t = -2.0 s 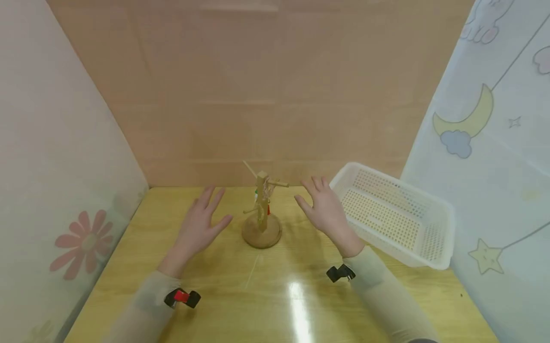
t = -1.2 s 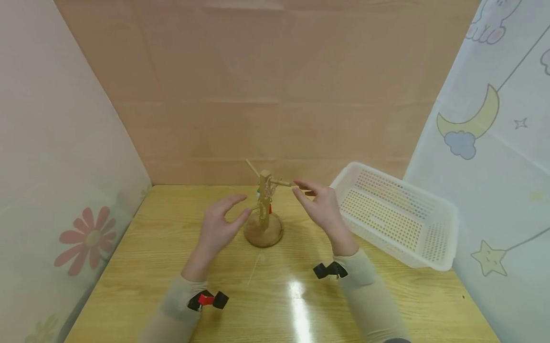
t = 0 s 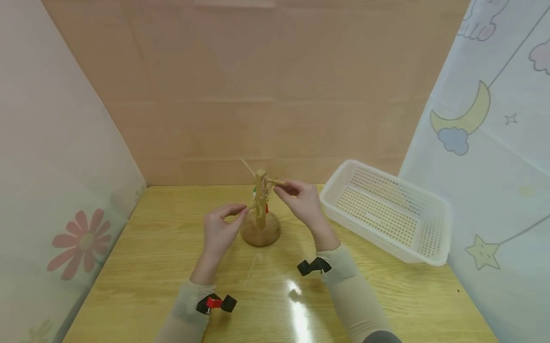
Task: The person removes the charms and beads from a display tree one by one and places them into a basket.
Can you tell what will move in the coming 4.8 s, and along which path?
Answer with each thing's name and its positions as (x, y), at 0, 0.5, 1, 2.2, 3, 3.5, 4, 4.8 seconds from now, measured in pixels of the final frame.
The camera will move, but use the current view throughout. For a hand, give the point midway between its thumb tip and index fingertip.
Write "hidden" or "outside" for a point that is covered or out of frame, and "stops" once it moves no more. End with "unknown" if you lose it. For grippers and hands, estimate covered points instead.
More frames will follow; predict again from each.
left hand: (250, 210) (250, 211) (250, 210) (241, 204) stops

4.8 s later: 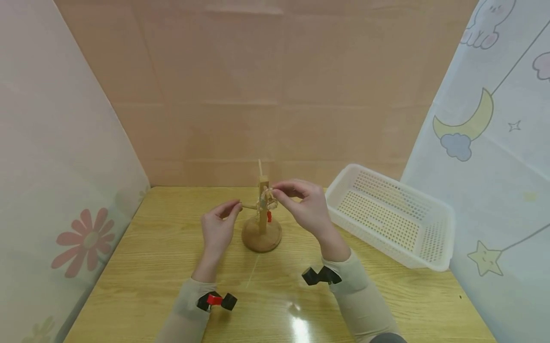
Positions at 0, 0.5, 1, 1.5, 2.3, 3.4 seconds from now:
pale bead bracelet: (268, 198) (271, 202) (277, 203) (295, 200) (316, 197) (352, 190)
right hand: (276, 192) (280, 195) (287, 197) (306, 195) (328, 192) (364, 183)

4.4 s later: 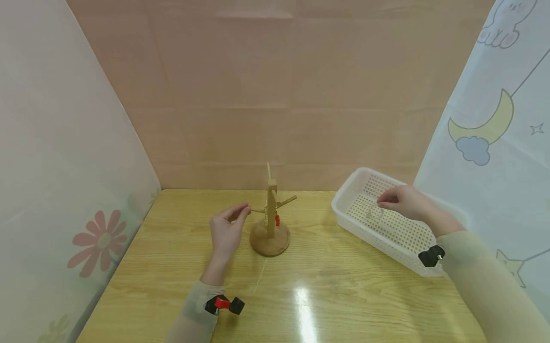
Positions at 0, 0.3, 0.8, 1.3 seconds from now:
pale bead bracelet: (375, 213) (377, 218) (383, 223) (378, 225)
right hand: (384, 207) (387, 210) (394, 214) (395, 198)

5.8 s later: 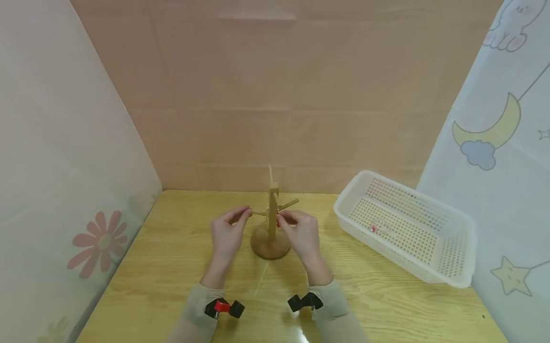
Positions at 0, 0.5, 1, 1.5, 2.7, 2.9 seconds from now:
red charm keyring: (278, 222) (279, 222) (282, 218) (293, 212) (328, 203) (340, 204)
right hand: (282, 218) (282, 217) (286, 215) (299, 208) (342, 197) (353, 197)

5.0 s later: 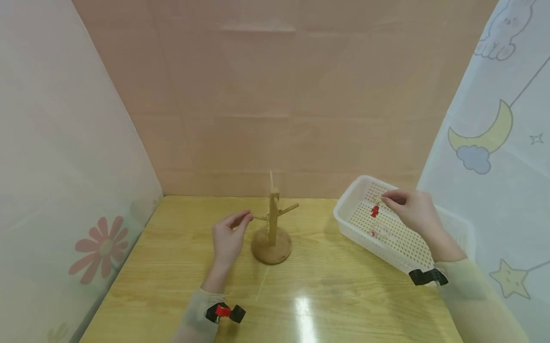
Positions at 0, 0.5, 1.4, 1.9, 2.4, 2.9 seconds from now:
red charm keyring: (376, 210) (372, 215) (368, 230) stops
right hand: (390, 199) (386, 205) (378, 224) (375, 222) (378, 218) (377, 215)

